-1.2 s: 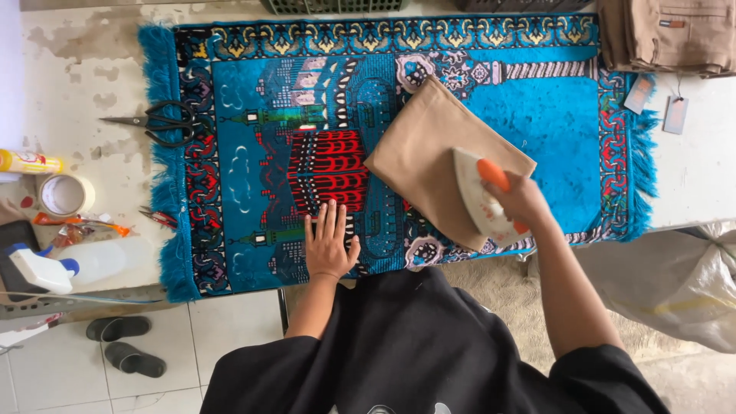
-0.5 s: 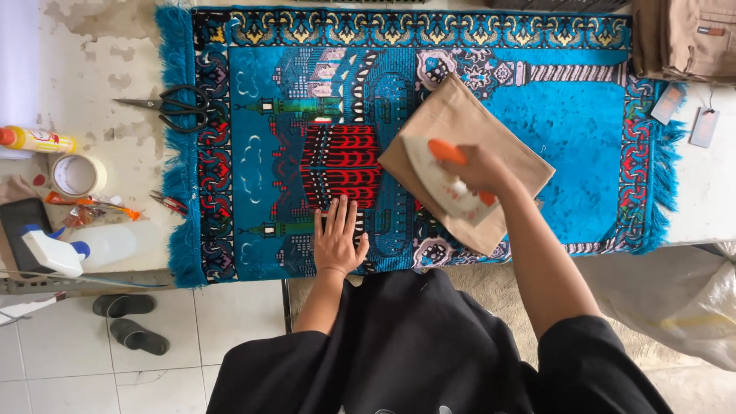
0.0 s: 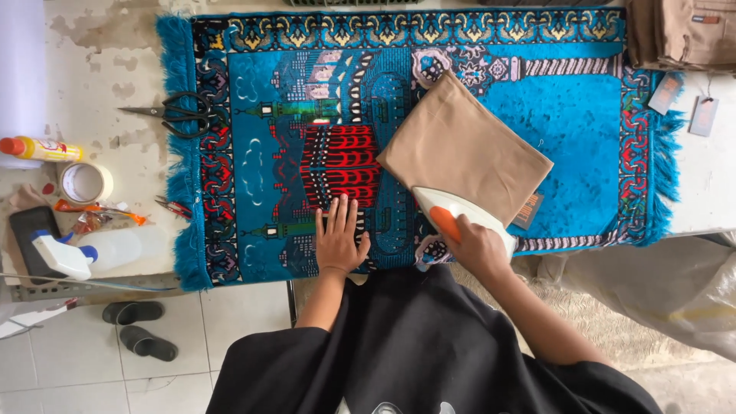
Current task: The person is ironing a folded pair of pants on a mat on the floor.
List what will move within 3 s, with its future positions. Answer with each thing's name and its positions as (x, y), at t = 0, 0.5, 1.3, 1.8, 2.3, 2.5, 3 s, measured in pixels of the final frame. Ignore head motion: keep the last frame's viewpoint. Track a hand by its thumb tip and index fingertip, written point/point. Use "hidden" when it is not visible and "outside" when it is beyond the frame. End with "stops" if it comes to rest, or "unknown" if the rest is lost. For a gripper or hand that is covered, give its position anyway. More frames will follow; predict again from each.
white and orange iron: (462, 224) (457, 228) (485, 237) (544, 185) (538, 267) (552, 304) (558, 324)
left hand: (366, 232)/(357, 199) (368, 230)/(358, 198) (368, 233)/(359, 200) (367, 231)/(358, 199) (368, 230)/(360, 198) (382, 220)/(377, 201) (456, 193)/(434, 199)
right hand: (445, 237)/(460, 225) (434, 240)/(454, 234) (482, 244)/(502, 244) (551, 167)/(558, 177) (543, 261)/(550, 273) (564, 295)/(556, 315) (561, 318)/(551, 335)

